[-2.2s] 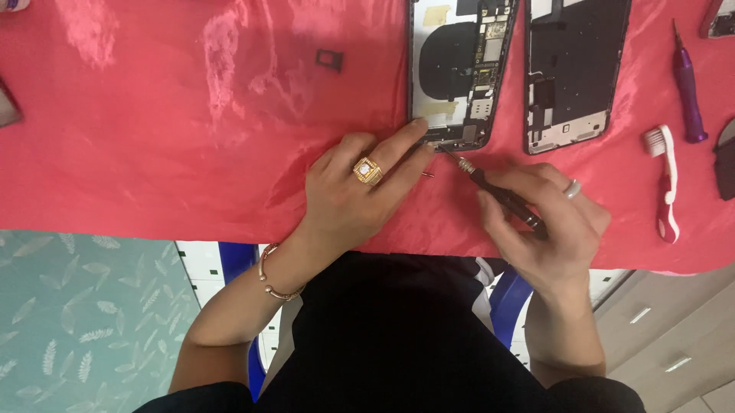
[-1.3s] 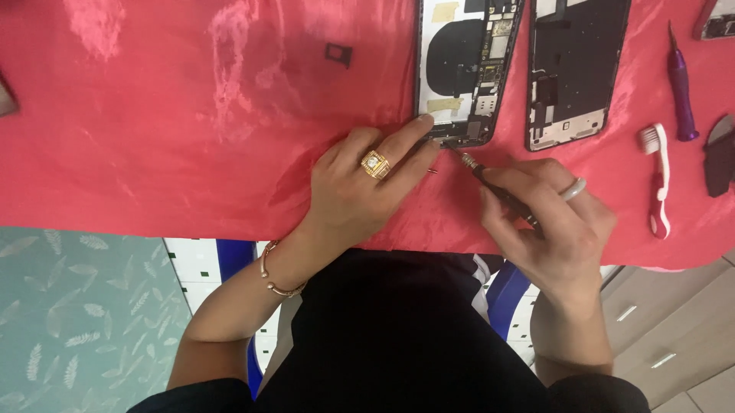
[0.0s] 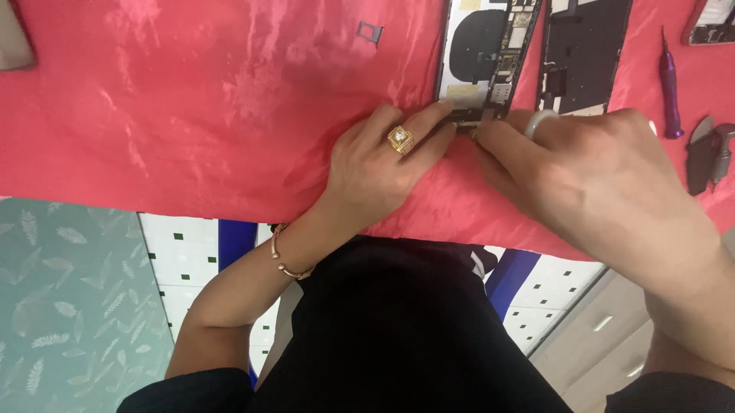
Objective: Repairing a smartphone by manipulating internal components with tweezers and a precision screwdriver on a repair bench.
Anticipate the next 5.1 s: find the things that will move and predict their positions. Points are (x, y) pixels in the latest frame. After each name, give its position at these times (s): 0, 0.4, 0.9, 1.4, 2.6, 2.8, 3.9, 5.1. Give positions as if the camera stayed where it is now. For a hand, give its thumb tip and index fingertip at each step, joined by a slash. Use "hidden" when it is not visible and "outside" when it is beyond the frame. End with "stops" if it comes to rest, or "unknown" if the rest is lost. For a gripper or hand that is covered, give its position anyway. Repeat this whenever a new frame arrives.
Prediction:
black precision screwdriver: (488, 147) (484, 148) (496, 153) (500, 159) (551, 167) (562, 178) (585, 240) (610, 261)
left hand: (421, 123)/(446, 125) (426, 128)/(440, 131) (420, 140)/(435, 132) (423, 143)/(436, 134) (459, 145)/(449, 128) (469, 154)/(459, 132) (491, 201)/(490, 195) (509, 223)/(510, 210)
right hand: (500, 127)/(523, 153) (492, 139)/(491, 138) (490, 157)/(479, 131) (485, 161)/(481, 138) (520, 163)/(531, 154) (527, 174)/(539, 160) (549, 235)/(569, 216) (565, 252)/(577, 242)

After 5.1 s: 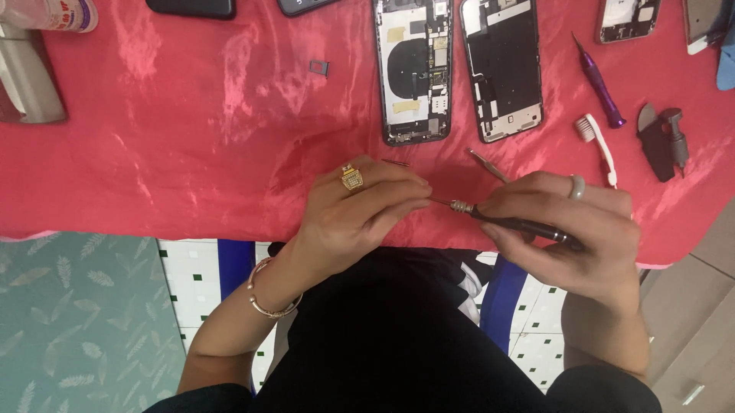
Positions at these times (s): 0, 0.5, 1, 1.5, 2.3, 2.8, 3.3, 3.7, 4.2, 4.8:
left hand: (428, 201)/(424, 189) (431, 206)/(431, 196) (430, 207)/(425, 197) (430, 200)/(426, 194) (429, 198)/(434, 190) (430, 197)/(434, 194) (428, 198)/(434, 195) (429, 201)/(435, 194) (430, 207)/(430, 203) (423, 204)/(422, 199)

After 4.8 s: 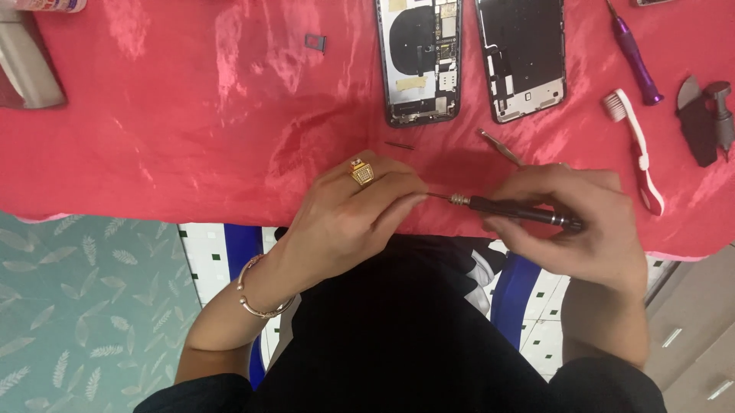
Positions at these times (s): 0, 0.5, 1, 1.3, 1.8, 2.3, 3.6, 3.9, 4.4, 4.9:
black precision screwdriver: (511, 210) (505, 199) (508, 196) (510, 193) (496, 149) (477, 135) (465, 130) (461, 129) (456, 118) (457, 116)
left hand: (422, 193)/(422, 188) (416, 188)/(413, 181) (418, 187)/(418, 176) (411, 176)/(407, 172) (379, 115)/(399, 116) (382, 109)/(398, 115) (381, 108)/(393, 112) (387, 110)/(394, 109) (379, 100)/(389, 106) (377, 98)/(389, 105)
right hand: (482, 221)/(493, 198) (478, 215)/(487, 189) (481, 203)/(490, 187) (484, 200)/(495, 185) (472, 144)/(480, 140) (453, 129)/(467, 129) (447, 126)/(452, 117) (441, 123)/(447, 112) (435, 115)/(449, 108) (435, 116)/(448, 106)

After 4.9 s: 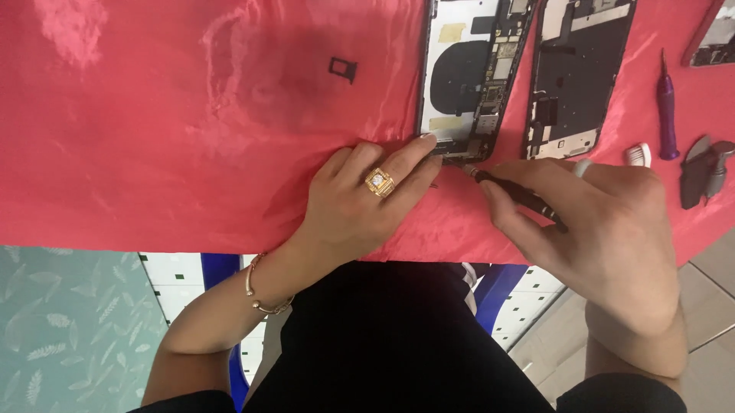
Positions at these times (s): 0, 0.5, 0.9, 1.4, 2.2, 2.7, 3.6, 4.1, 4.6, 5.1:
black precision screwdriver: (513, 192) (514, 191) (511, 191) (505, 195) (499, 201) (507, 200) (505, 203) (485, 204) (485, 200) (480, 199)
left hand: (418, 152)/(430, 160) (419, 152)/(431, 160) (420, 154)/(432, 159) (417, 153)/(431, 161) (413, 156)/(426, 163) (429, 159)/(429, 162) (421, 153)/(431, 161) (405, 156)/(426, 163) (398, 159)/(421, 165) (393, 163)/(417, 166)
right hand: (487, 186)/(502, 176) (486, 182)/(500, 174) (487, 182)/(501, 174) (481, 183)/(498, 178) (478, 194)/(490, 178) (484, 194)/(493, 180) (480, 196)/(492, 182) (480, 187)/(480, 180) (468, 176)/(496, 191) (463, 176)/(511, 213)

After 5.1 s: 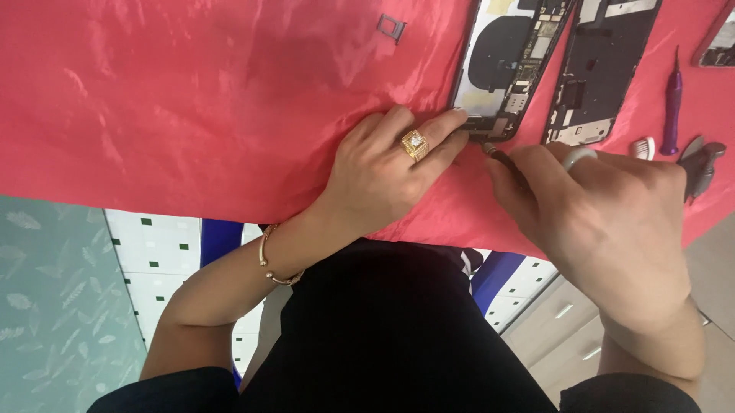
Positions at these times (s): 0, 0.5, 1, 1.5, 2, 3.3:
left hand: (434, 128)/(457, 134) (434, 128)/(456, 134) (436, 127)/(455, 134) (440, 126)/(457, 135) (441, 128)/(456, 136) (452, 143)/(461, 124)
right hand: (499, 148)/(546, 184) (496, 154)/(526, 165) (506, 156)/(517, 153) (504, 160)/(503, 150) (513, 152)/(501, 148) (506, 158)/(515, 150)

